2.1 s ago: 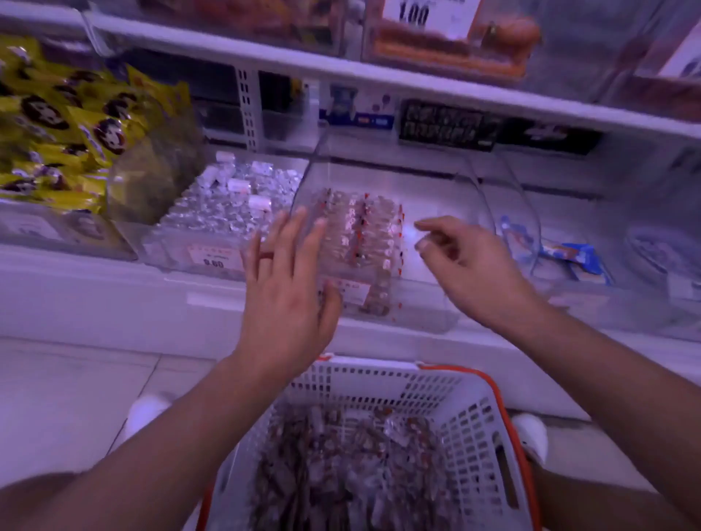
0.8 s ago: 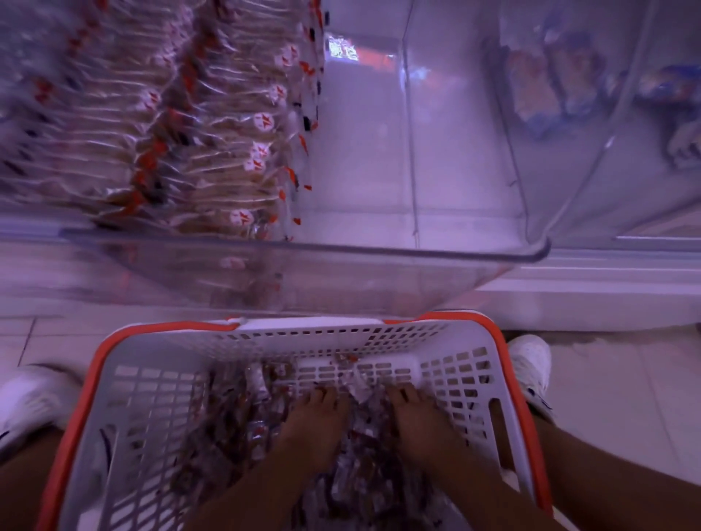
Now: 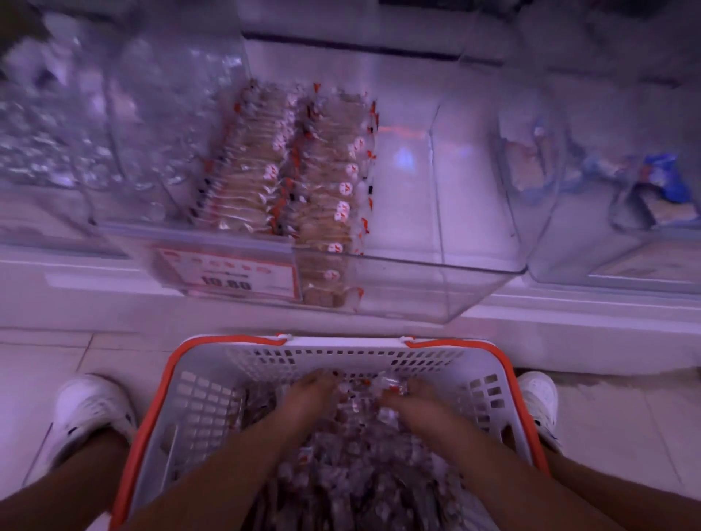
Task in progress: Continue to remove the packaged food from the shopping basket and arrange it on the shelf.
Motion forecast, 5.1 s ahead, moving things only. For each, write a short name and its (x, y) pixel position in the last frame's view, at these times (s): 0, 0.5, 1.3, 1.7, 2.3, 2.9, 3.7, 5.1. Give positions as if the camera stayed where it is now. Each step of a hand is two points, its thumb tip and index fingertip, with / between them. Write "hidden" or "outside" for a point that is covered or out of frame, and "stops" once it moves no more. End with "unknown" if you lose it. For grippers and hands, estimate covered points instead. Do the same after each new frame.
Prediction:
first bunch of clear-wrapped brown snacks: (365, 396) (345, 442) (338, 366) (336, 378) (311, 397) (321, 388) (367, 109) (411, 120)
left hand: (332, 381)/(342, 392) (312, 402)/(377, 411) (302, 334)/(325, 333) (314, 331)/(309, 343) (281, 329)/(288, 329) (376, 384)/(353, 308) (427, 152)/(407, 151) (391, 123)/(401, 100)
right hand: (374, 394)/(378, 389) (369, 413)/(342, 381) (325, 389)/(360, 368) (316, 403)/(342, 384) (290, 405)/(304, 347) (342, 358)/(270, 381) (376, 199)/(350, 117) (541, 145)/(512, 118)

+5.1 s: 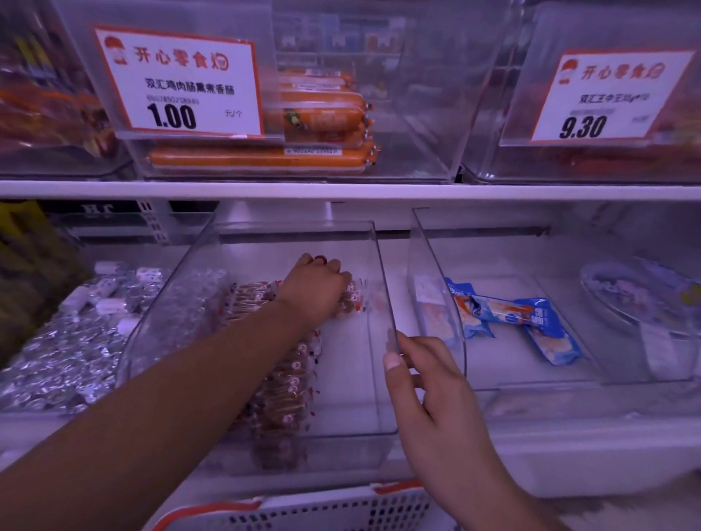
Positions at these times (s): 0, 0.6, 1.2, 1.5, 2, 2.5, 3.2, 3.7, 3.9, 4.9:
left hand: (333, 301)/(340, 282) (343, 307)/(348, 280) (319, 358)/(326, 340) outside outside outside outside outside outside (283, 522)/(317, 508)
right hand: (390, 353)/(382, 327) (396, 357)/(379, 329) (440, 490)/(415, 476) outside outside outside outside outside outside outside/(291, 496)

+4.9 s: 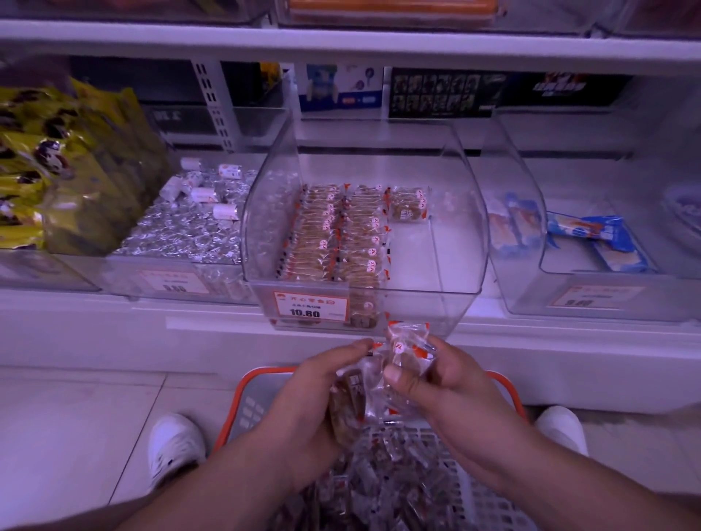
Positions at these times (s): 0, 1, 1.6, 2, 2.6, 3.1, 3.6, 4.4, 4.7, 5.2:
second bunch of clear-wrapped brown snacks: (381, 378) (370, 379) (366, 387) (366, 395) (368, 308) (408, 190) (410, 224) (420, 221) (412, 228) (412, 228)
left hand: (378, 351)/(400, 352) (352, 330)/(373, 337) (381, 348)/(380, 335) (366, 320)/(376, 329) (410, 332)/(406, 302) (424, 201)/(407, 198) (418, 238)/(419, 192) (443, 211)/(437, 178) (408, 421)/(410, 416) outside/(374, 496)
right hand: (384, 369)/(381, 338) (375, 371)/(367, 363) (374, 385)/(352, 358) (369, 383)/(342, 389) (383, 341)/(377, 275) (579, 207)/(527, 179) (526, 237)/(495, 219) (515, 286)/(492, 267) (463, 450)/(453, 444) outside/(445, 500)

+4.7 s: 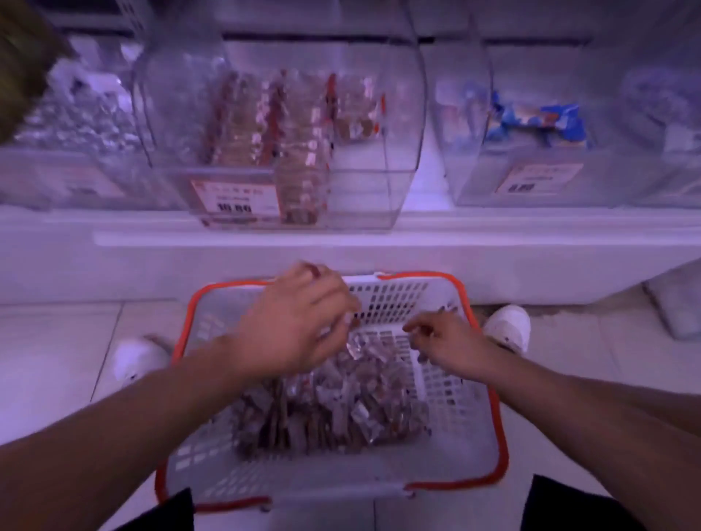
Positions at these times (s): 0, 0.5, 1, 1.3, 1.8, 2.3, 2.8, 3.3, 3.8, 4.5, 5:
third bunch of clear-wrapped brown snacks: hidden hidden (330, 414) (332, 385) (336, 297) (299, 297) (305, 315) (316, 304) (319, 276) (297, 276) (313, 278)
left hand: (348, 307)/(352, 304) (336, 416)/(337, 388) (307, 408)/(311, 385) (308, 384)/(317, 375) (319, 269)/(336, 298) (267, 234)/(307, 253) (252, 244)/(301, 270) (258, 242)/(305, 259) (323, 249)/(323, 255) (283, 229)/(300, 250) (299, 258)/(278, 239)
right hand: (409, 337)/(401, 334) (369, 417)/(400, 386) (341, 426)/(354, 395) (345, 405)/(345, 400) (333, 302)/(342, 306) (318, 292)/(297, 282) (263, 352)/(276, 290) (289, 327)/(293, 292) (329, 264)/(316, 246) (308, 268)/(315, 263) (344, 283)/(347, 235)

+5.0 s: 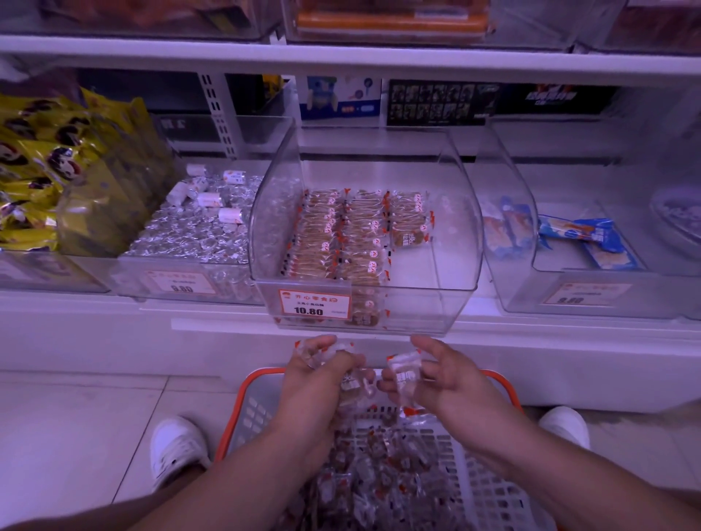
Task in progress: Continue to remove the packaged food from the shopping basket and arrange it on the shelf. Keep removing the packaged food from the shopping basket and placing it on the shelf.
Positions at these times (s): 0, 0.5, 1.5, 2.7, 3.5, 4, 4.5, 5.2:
third bunch of clear-wrapped brown snacks: (372, 380) (370, 376) (368, 374) (440, 188) (413, 251) (407, 263) stops
left hand: (361, 359)/(341, 339) (362, 330)/(377, 341) (349, 306)/(382, 327) (428, 200)/(417, 182) (418, 268)/(414, 215) (412, 233)/(420, 231) (409, 270)/(406, 248) (410, 273)/(397, 254)
right hand: (403, 387)/(404, 338) (375, 384)/(365, 386) (377, 371)/(352, 373) (477, 194)/(476, 161) (505, 222)/(506, 195) (495, 224)/(495, 197) (500, 222)/(497, 195) (492, 225)/(488, 200)

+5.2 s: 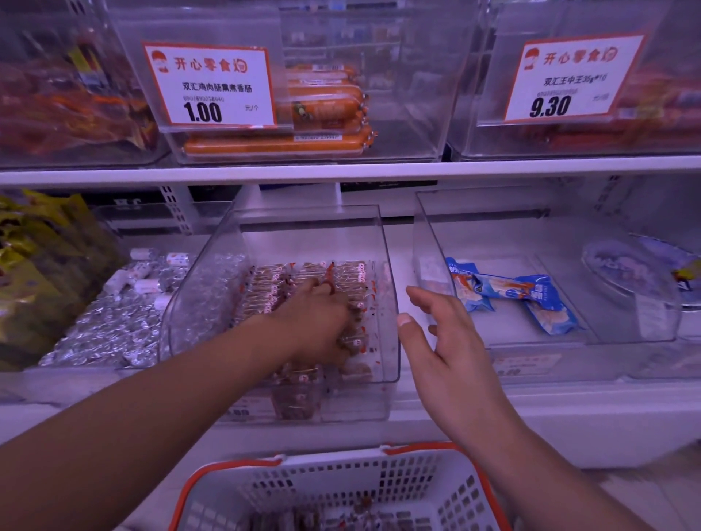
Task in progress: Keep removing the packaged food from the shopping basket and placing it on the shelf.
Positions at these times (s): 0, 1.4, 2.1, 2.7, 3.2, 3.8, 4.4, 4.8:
third bunch of clear-wrapped brown snacks: (353, 342) (356, 329) (355, 324) (356, 324) (356, 331) stops
left hand: (351, 351)/(340, 329) (347, 350)/(345, 339) (359, 324)/(368, 314) (346, 334)/(370, 308) (310, 392)/(320, 384) outside outside outside
right hand: (404, 314)/(404, 285) (401, 314)/(403, 286) (395, 320)/(394, 294) (389, 328)/(386, 299) (419, 449)/(406, 432) outside outside outside

